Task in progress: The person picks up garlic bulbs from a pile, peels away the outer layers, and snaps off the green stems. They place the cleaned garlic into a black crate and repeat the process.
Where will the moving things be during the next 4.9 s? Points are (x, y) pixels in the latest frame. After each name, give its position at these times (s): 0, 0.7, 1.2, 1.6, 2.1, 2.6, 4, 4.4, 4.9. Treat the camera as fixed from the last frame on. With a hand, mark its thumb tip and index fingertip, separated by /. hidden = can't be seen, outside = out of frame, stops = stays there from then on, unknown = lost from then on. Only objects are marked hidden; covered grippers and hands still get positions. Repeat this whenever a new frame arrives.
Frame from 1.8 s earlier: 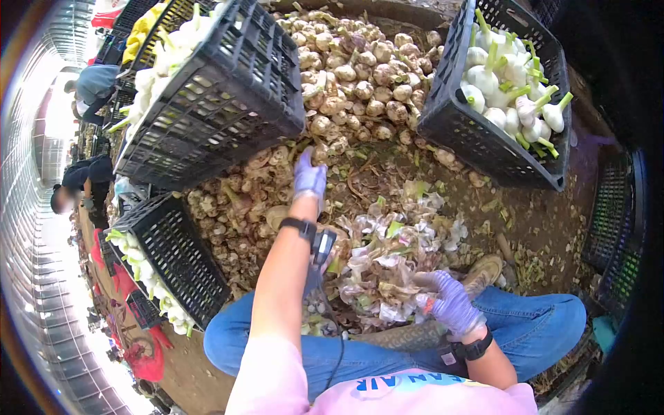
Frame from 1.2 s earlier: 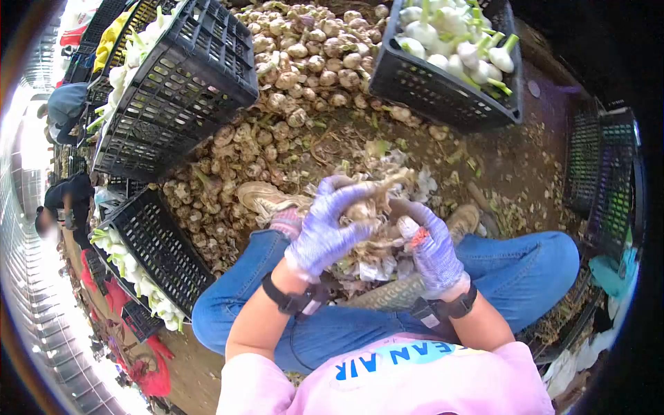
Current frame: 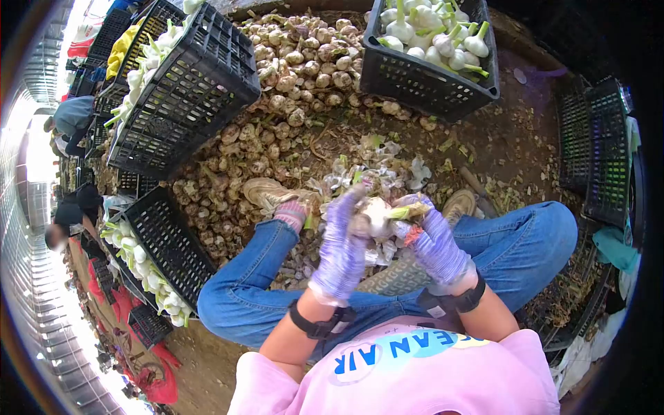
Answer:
garlic bulb with green stem: (373, 217) (375, 208) (384, 223) (381, 221) (382, 222) (379, 224) (420, 38) stops
garlic bulb with slender stem: hidden hidden hidden hidden hidden hidden hidden (287, 101) (368, 170)
left hand: (362, 214)/(361, 195) (392, 238)/(358, 189) (375, 247)/(376, 200) (382, 251)/(386, 214) (370, 227)/(368, 210) (379, 244)/(392, 228) (381, 83)/(371, 71) (292, 104)/(276, 92) (381, 182)/(364, 155)
right hand: (392, 230)/(390, 213) (405, 220)/(402, 196) (417, 208)/(410, 203) (400, 226)/(402, 210) (411, 212)/(409, 209) (398, 231)/(400, 212) (419, 187)/(412, 188) (399, 186)/(397, 174) (399, 179)/(394, 164)

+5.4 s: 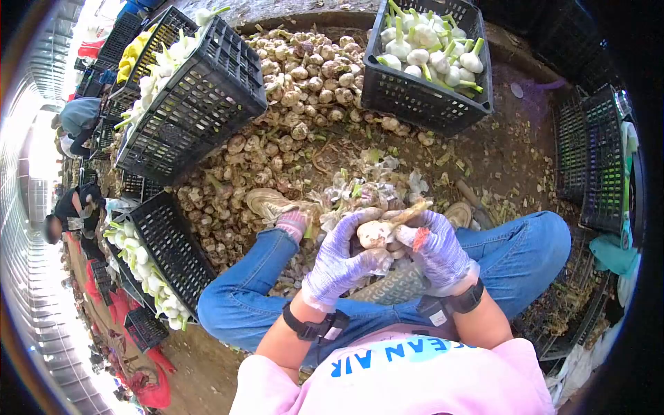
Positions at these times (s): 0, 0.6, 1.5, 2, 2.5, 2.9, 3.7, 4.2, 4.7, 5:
garlic bulb with slender stem: (375, 234) (377, 219) (368, 211) (367, 219) (351, 191) (147, 116) hidden hidden hidden hidden
large garlic bulb with thick green stem: hidden hidden hidden hidden hidden hidden (236, 147) (339, 223) (361, 265) (366, 264)
left hand: (387, 258)/(376, 215) (375, 226)/(378, 207) (353, 220)/(354, 199) (343, 217)/(345, 193) (334, 193)/(333, 180) (146, 134)/(149, 124) (250, 144)/(231, 137) (351, 246)/(333, 196) (370, 286)/(358, 226) (375, 280)/(355, 228)
right hand: (399, 229)/(390, 219) (397, 232)/(389, 218) (441, 193)/(431, 184) (385, 231)/(384, 201) (346, 275)/(343, 265) (368, 235)/(359, 234) (368, 223)/(369, 213) (356, 216)/(353, 204) (388, 256)/(376, 243) (388, 257)/(376, 245)

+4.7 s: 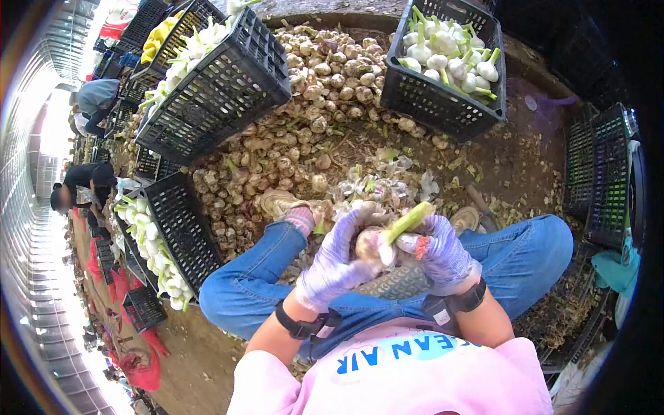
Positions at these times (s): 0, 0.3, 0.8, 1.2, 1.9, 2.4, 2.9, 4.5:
large garlic bulb with thick green stem: (375, 246) (378, 246) (371, 237) (380, 239) (374, 234) (369, 220) (370, 221) (348, 236)
left hand: (382, 265)/(373, 209) (387, 261)/(371, 211) (364, 228)/(373, 209) (395, 262)/(374, 209) (360, 225)/(376, 220) (367, 221)/(358, 208) (377, 233)/(357, 210) (329, 226)/(344, 205)
right hand: (400, 239)/(389, 227) (401, 239)/(390, 229) (402, 236)/(391, 226) (401, 236)/(396, 217) (396, 241)/(390, 217) (385, 252)/(394, 213) (406, 230)/(407, 205) (462, 190)/(456, 169)

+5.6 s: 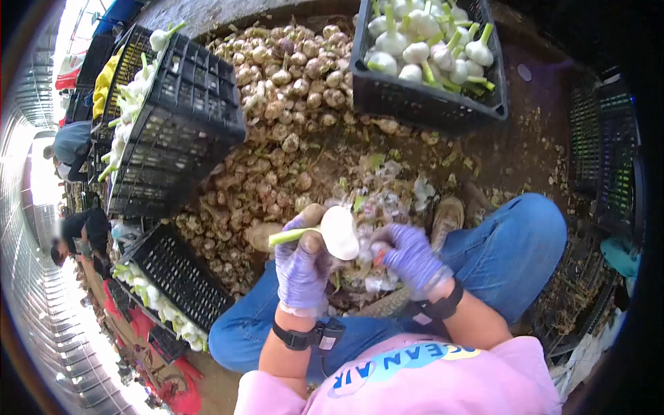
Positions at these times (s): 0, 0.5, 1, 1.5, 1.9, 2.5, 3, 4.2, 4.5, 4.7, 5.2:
large garlic bulb with thick green stem: (338, 231) (378, 38) stops
garlic bulb with short stem: hidden hidden (263, 183) (298, 243) (348, 336) (347, 342) (344, 327) (339, 307) (345, 309) (344, 297) (304, 280)
left hand: (316, 239)/(318, 209) (339, 186)/(329, 170) (276, 192)/(264, 178) (307, 262)/(291, 220) (372, 356)/(332, 325) (368, 373)/(331, 328) (358, 356)/(332, 309) (331, 302)/(340, 278) (334, 317)/(338, 277) (339, 304)/(334, 279) (292, 297)/(293, 273)
right hand: (377, 247)/(375, 241) (370, 234)/(361, 226) (359, 232)/(354, 222) (337, 263)/(333, 245) (365, 325)/(357, 309) (365, 331)/(357, 314) (356, 319)/(352, 305) (366, 306)/(357, 292) (370, 304)/(354, 294) (373, 300)/(358, 285) (388, 300)/(388, 248)

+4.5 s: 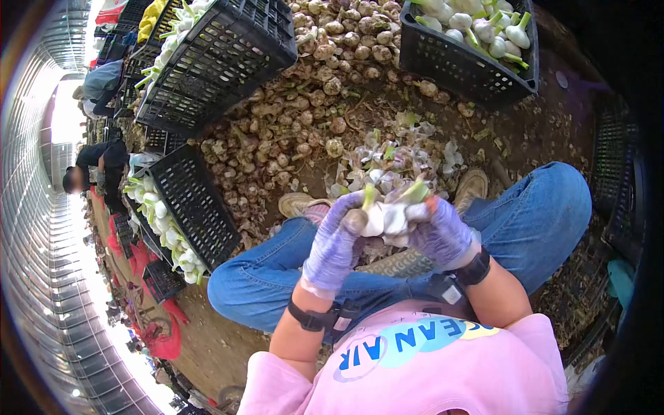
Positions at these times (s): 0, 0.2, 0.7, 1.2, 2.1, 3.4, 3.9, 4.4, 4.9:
garlic bulb with short stem: (372, 219) (373, 205) (334, 185) (359, 197) (215, 47) hidden hidden hidden hidden
yellowish garlic bulb: (334, 147) (334, 147) (334, 147) (334, 147) (334, 147) (334, 147) (366, 146) (374, 203) (365, 200)
left hand: (362, 216)/(368, 190) (366, 212)/(364, 189) (318, 198)/(322, 178) (337, 195)/(350, 187) (192, 59)/(201, 51) (322, 147)/(321, 133) (374, 152)/(365, 133) (389, 228)/(367, 173) (365, 215)/(360, 178)
right hand: (400, 216)/(383, 207) (405, 209)/(390, 197) (425, 200)/(429, 149) (409, 189)/(412, 161) (390, 180)/(384, 160) (384, 165)/(383, 161) (396, 152)/(390, 140) (391, 194)/(385, 181) (389, 188)/(378, 179)

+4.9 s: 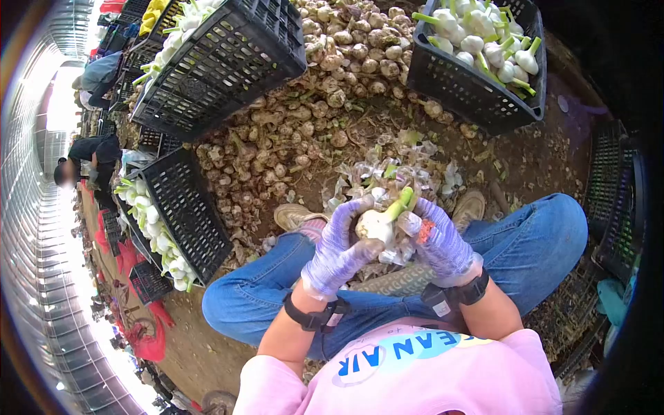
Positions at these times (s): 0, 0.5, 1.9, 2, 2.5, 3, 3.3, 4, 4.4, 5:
yellowish garlic bulb: (375, 227) (373, 225) (353, 205) (355, 200) (380, 215) (349, 186) (396, 179) hidden hidden hidden
reddish garlic bulb: (339, 139) (339, 139) (339, 139) (339, 139) (339, 139) (339, 139) (339, 139) (339, 139) (340, 135) (395, 197)
left hand: (378, 247)/(370, 204) (385, 253)/(367, 200) (344, 215)/(355, 189) (362, 205)/(345, 183) (363, 222)/(375, 196) (323, 180)/(342, 168) (371, 170)/(382, 167) (406, 146)/(402, 133) (343, 140)/(331, 128) (406, 217)/(394, 174)
right hand: (401, 217)/(388, 207) (402, 225)/(389, 209) (424, 222)/(411, 192) (391, 244)/(395, 203) (426, 204)/(420, 184) (390, 232)/(393, 199) (404, 208)/(411, 184) (432, 169)/(428, 172) (399, 180)/(395, 174) (414, 192)/(408, 178)

